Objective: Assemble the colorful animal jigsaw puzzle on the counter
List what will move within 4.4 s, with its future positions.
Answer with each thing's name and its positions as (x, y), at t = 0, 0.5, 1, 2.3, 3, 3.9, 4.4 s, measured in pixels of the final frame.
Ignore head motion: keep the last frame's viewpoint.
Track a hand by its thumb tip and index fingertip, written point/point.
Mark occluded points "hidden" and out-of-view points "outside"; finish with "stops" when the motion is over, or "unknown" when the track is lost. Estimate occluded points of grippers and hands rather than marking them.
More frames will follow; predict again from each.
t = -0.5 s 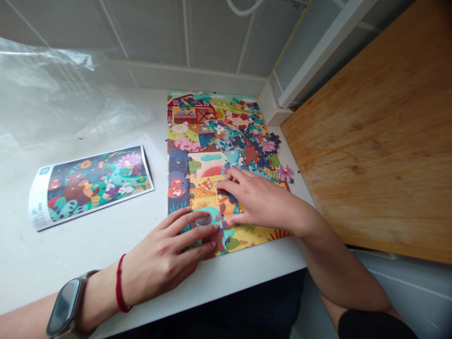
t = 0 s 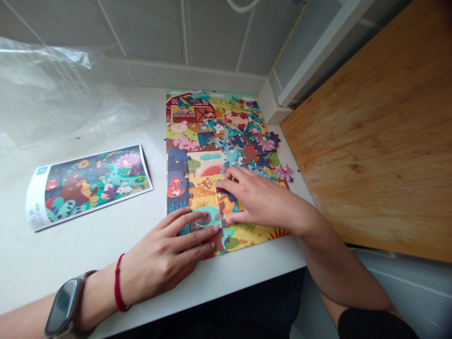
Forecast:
joined brown and teal raccoon puzzle pieces: (208, 227) (210, 233) (209, 233) (207, 221) (208, 218) (211, 215) (212, 211)
left hand: (195, 249)/(217, 246) (197, 244)/(217, 234) (199, 241)/(210, 227) (193, 223)/(200, 209) (213, 230)/(204, 207) (209, 220)/(220, 208) (207, 222)/(219, 218)
right hand: (228, 218)/(217, 190) (228, 217)/(218, 190) (229, 216)/(217, 189) (233, 210)/(219, 189) stops

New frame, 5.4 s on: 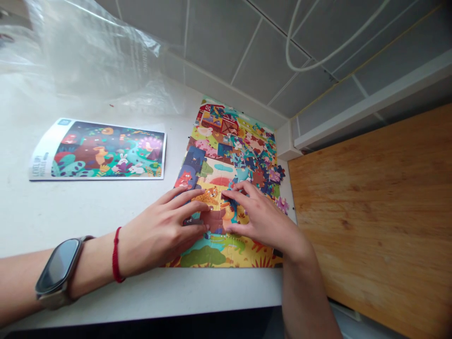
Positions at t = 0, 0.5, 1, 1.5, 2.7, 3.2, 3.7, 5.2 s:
left hand: (196, 229)/(207, 231) (196, 229)/(206, 231) (198, 228)/(206, 229) (200, 245)/(199, 248) (200, 261)/(207, 255) (202, 280)/(205, 276) (201, 281)/(206, 280) (199, 278)/(205, 275)
right hand: (227, 225)/(220, 195) (228, 227)/(220, 196) (230, 229)/(221, 196) (230, 229)/(220, 196) (231, 229)/(220, 196) (231, 229)/(221, 196) (231, 229)/(221, 196) (250, 185)/(260, 169)

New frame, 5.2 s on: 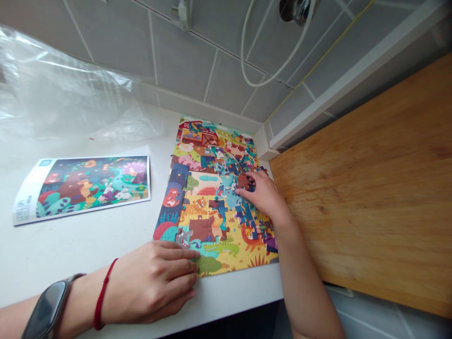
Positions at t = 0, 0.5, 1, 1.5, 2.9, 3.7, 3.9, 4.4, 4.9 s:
brown bear puzzle piece: (243, 182) (241, 182) (209, 208) (207, 210) (207, 209) (199, 211) stops
right hand: (237, 190)/(244, 173) (244, 179)/(242, 177) (215, 202)/(209, 199) (212, 204)/(210, 206) (210, 203)/(206, 200) (192, 200)/(186, 202) (192, 200)/(187, 199) (211, 185)/(204, 184) (212, 187)/(208, 187)

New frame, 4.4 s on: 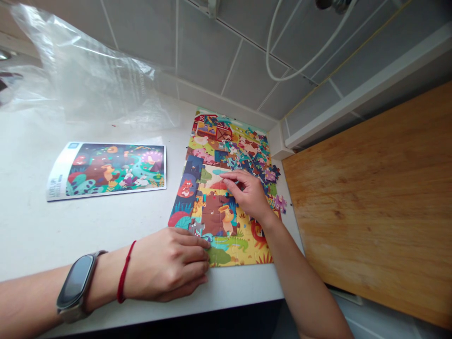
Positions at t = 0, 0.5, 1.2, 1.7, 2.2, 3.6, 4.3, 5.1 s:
navy and teal puzzle piece: hidden hidden hidden hidden hidden hidden (259, 169) (222, 179)
left hand: (207, 275)/(210, 276) (206, 275)/(208, 275) (204, 244)/(213, 236) (200, 235)/(212, 226) (183, 201)/(208, 181) (165, 199)/(191, 189) (171, 214)/(189, 191) (199, 244)/(207, 234)
right hand: (225, 179)/(218, 178) (226, 182)/(222, 181) (231, 182)/(234, 188) (239, 177)/(239, 183) (261, 163)/(258, 171) (321, 164)/(285, 164) (248, 173)/(256, 160) (225, 177)/(225, 175)

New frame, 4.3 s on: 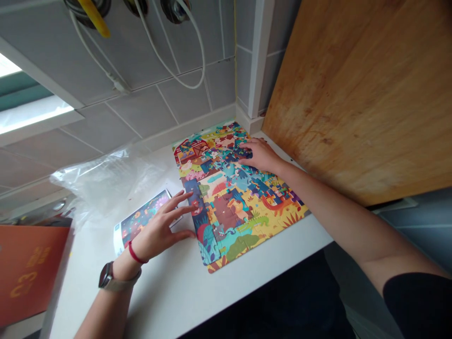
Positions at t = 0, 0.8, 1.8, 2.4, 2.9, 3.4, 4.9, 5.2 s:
navy and teal puzzle piece: (244, 153) (215, 184) (212, 187) (212, 193) stops
left hand: (194, 232)/(197, 209) (223, 241)/(227, 230) (221, 237)/(227, 228) (221, 237)/(227, 226) (221, 237)/(226, 227) (235, 283)/(234, 283) (225, 256)/(233, 263) (224, 254)/(232, 262)
right hand: (238, 162)/(238, 148) (214, 181)/(216, 179) (211, 183)/(207, 186) (214, 193)/(206, 196) (218, 169)/(209, 172) (226, 160)/(221, 159) (255, 144)/(257, 136) (251, 146)/(251, 130)

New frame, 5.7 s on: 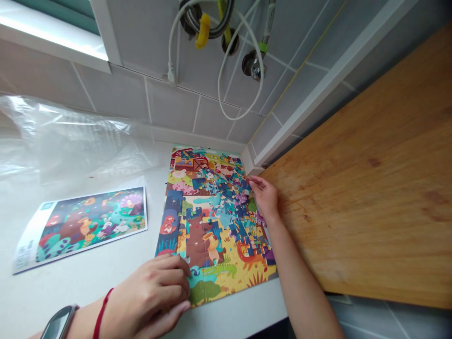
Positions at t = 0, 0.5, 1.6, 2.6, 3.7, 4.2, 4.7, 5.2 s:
purple puzzle piece: (270, 257) (270, 257) (274, 260) (271, 262) (261, 262) hidden hidden hidden
dark blue puzzle piece: hidden hidden hidden hidden (236, 204) (208, 208) (208, 211) (208, 213)
left hand: (182, 299)/(186, 313) (183, 293)/(183, 310) (184, 275)/(195, 269) (253, 315)/(255, 274) (206, 205)/(216, 195) (200, 206)/(206, 204) stops
right hand: (249, 181)/(249, 178) (245, 183)/(245, 181) (280, 268)/(275, 259) (275, 259)/(267, 253) (234, 206)/(236, 198) (208, 208)/(213, 205) (212, 212)/(212, 205) (211, 213)/(209, 208)

